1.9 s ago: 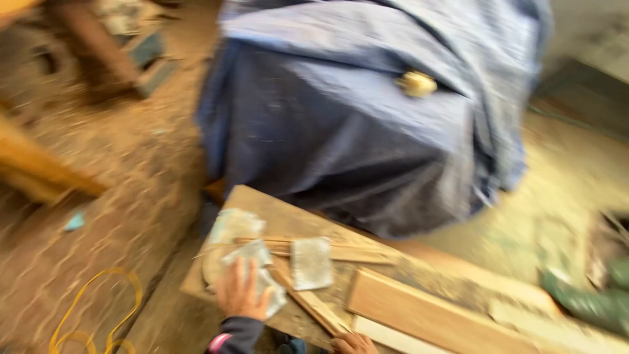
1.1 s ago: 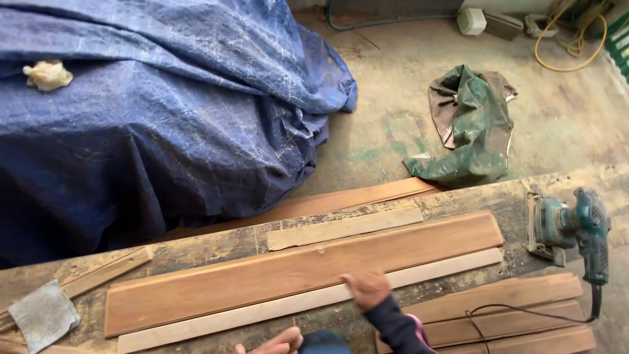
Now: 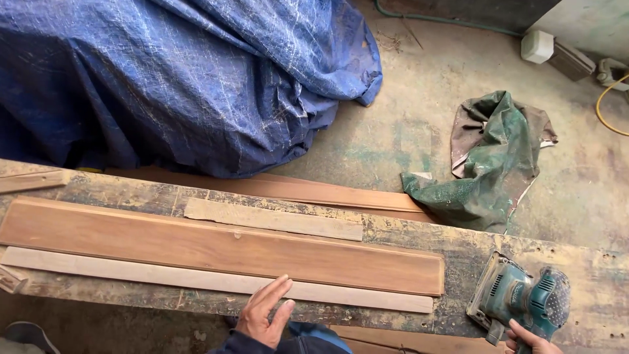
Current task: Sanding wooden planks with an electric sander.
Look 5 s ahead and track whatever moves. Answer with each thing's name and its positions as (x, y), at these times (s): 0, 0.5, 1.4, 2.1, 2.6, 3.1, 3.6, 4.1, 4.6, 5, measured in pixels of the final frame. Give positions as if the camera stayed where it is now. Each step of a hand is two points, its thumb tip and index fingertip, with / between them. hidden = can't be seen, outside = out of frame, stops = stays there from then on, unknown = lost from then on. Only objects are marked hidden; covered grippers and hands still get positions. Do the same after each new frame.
teal electric sander: (523, 300) (484, 295) (377, 282) (380, 281) (369, 275) (359, 276) (342, 275) (318, 268) (307, 266) (294, 262)
left hand: (284, 302)/(281, 281) (278, 282)/(275, 261) (342, 268)/(329, 242) (370, 258)/(347, 256) (356, 247)/(338, 255) (346, 248)/(331, 255) (328, 246)/(315, 254) (301, 239)/(290, 249) (291, 235)/(281, 247) (276, 230)/(267, 243)

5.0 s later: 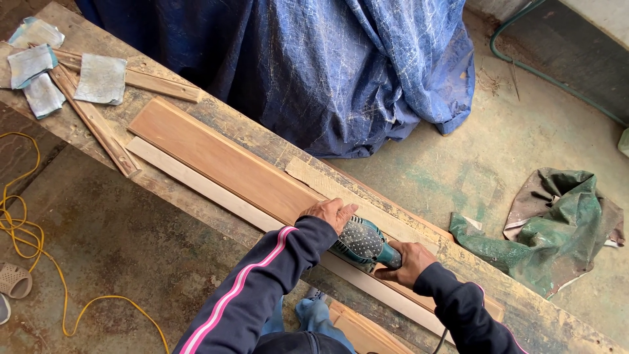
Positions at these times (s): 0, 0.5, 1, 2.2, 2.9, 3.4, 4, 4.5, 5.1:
teal electric sander: (361, 242) (345, 235) (336, 229) (294, 206) (266, 190) (242, 176) (208, 153) (186, 136) (159, 121)
left hand: (357, 206)/(338, 215) (339, 200)/(323, 210) (329, 193)/(313, 204) (287, 169)/(277, 181) (260, 153)/(249, 168) (232, 138)/(223, 155) (199, 116)/(193, 133) (173, 98)/(171, 118) (142, 81)/(145, 100)
right hand: (375, 278)/(386, 263) (358, 270)/(368, 253) (347, 265)/(356, 244) (305, 239)/(320, 223) (274, 223)/(289, 207) (249, 209)/(265, 193) (216, 183)/(233, 169) (192, 166)/(210, 154) (166, 150)/(186, 140)

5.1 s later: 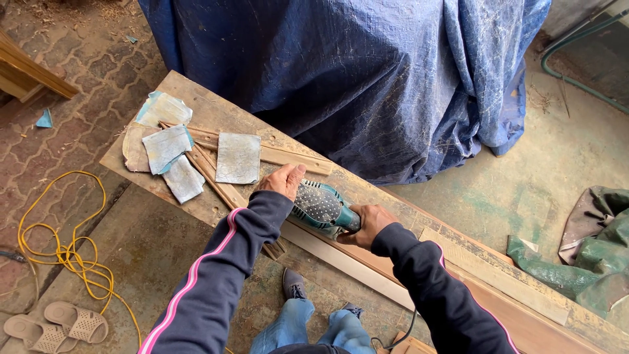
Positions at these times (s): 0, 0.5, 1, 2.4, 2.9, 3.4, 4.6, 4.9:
teal electric sander: (319, 206) (301, 197) (282, 204) outside outside outside outside outside
left hand: (303, 166)/(294, 179) (282, 156)/(275, 170) (265, 165)/(266, 170) outside outside/(606, 349) (612, 343)/(585, 350) (570, 329)/(552, 333) (557, 320)/(540, 326)
right hand: (338, 241)/(347, 224) (320, 232)/(329, 217) (317, 243)/(329, 223) outside outside outside outside outside

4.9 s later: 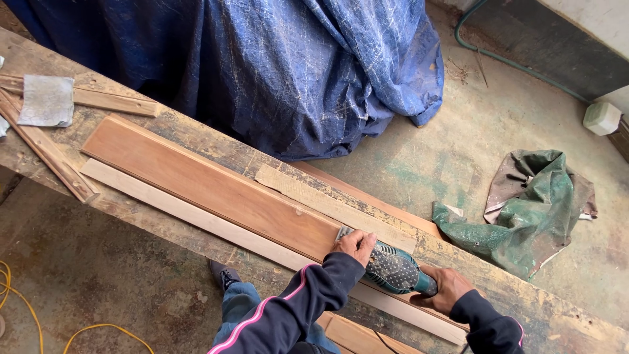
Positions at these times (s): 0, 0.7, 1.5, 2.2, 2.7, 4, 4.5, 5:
teal electric sander: (391, 268) (367, 253) (335, 232) (308, 219) (281, 206) (225, 189) (191, 170) (159, 154)
left hand: (375, 235)/(369, 245) (349, 220)/(345, 228) (316, 198)/(314, 208) (291, 184)/(289, 195) (264, 171)/(264, 181) (210, 155)/(211, 163) (173, 138)/(177, 143) (144, 123)/(152, 131)
right hand: (412, 304)/(412, 280) (387, 286)/(391, 264) (353, 264)/(359, 246) (325, 249)/(334, 233) (296, 236)/(308, 221) (242, 220)/(255, 206) (206, 202)/(222, 188) (169, 185)/(185, 173)

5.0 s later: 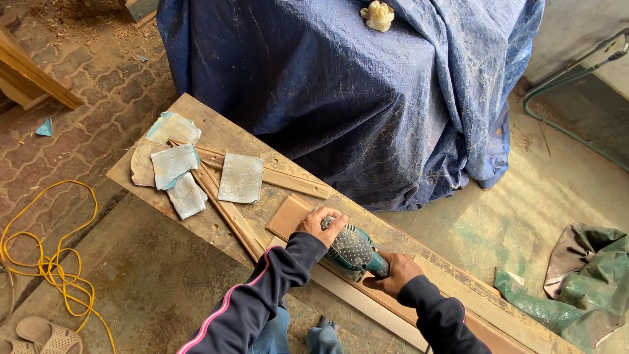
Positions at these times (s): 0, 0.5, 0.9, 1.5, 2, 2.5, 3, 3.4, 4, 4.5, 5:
teal electric sander: (351, 248) (326, 236) (309, 225) (299, 224) (418, 296) outside outside outside (505, 342) (468, 320) (438, 298)
left hand: (345, 219)/(338, 220) (318, 205)/(315, 208) (299, 193)/(297, 198) (287, 191)/(287, 195) (410, 268)/(405, 263) outside/(532, 342) outside/(541, 342) outside/(526, 334) (509, 333)/(487, 309) (470, 308)/(451, 289) (434, 280)/(419, 265)
right hand: (365, 283)/(372, 268) (340, 271)/(351, 257) (323, 260)/(332, 242) (320, 258)/(331, 242) (435, 343)/(439, 315) outside outside outside outside/(516, 347) outside/(482, 330) (457, 332)/(459, 316)

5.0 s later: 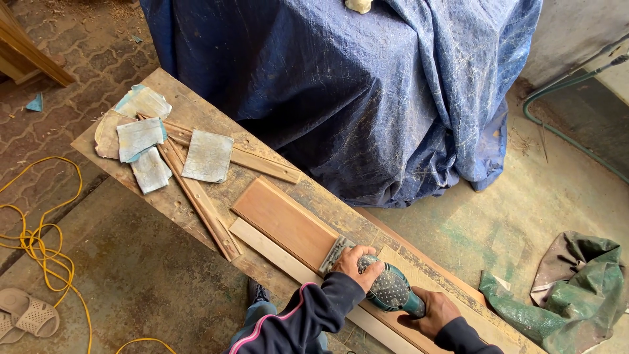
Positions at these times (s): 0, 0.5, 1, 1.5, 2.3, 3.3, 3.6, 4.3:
teal electric sander: (385, 285) (354, 263) (319, 237) (279, 212) (233, 193) (449, 348) (451, 348) (434, 328)
left hand: (381, 266)/(370, 252) (349, 241)/(342, 230) (313, 213)/(307, 206) (271, 184)/(270, 181) (221, 158)/(226, 164) (453, 331)/(439, 317) (458, 335)/(443, 319) (437, 312)/(423, 300)
right hand: (401, 320)/(406, 305) (369, 298)/(375, 281) (331, 272)/(336, 251) (291, 244)/(302, 227) (250, 228)/(264, 213) outside/(464, 346) outside/(463, 353) outside/(447, 328)

